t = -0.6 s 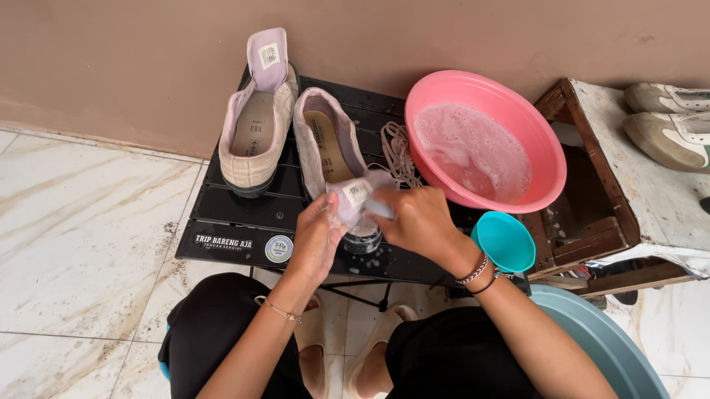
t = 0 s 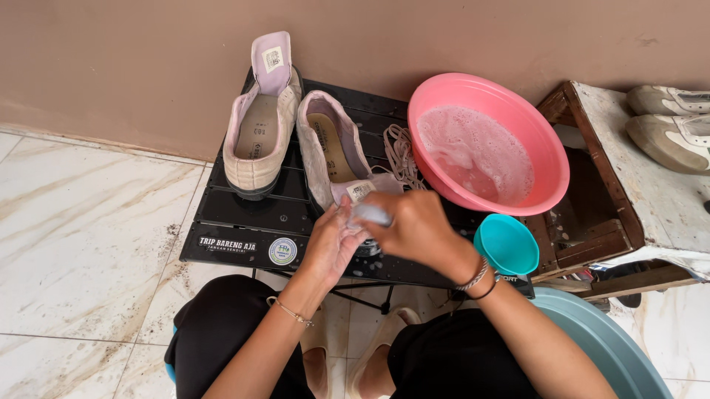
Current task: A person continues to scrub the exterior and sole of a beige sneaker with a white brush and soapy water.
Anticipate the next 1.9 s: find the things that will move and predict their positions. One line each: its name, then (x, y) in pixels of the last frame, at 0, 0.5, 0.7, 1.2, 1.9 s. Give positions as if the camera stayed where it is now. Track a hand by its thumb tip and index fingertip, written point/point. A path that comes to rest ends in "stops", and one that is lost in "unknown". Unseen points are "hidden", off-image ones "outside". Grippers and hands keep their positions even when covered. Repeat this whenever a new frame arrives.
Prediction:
white scrubbing brush: (372, 214) (384, 201) (391, 196) (370, 222) (374, 215)
left hand: (345, 206)/(357, 198) (352, 192)/(356, 181) (351, 195)/(357, 186) (347, 194)/(355, 188) (348, 207)/(353, 195)
right hand: (361, 219)/(362, 215) (377, 209)/(381, 192) (380, 200)/(380, 192) (357, 228)/(360, 218) (361, 223)/(362, 215)

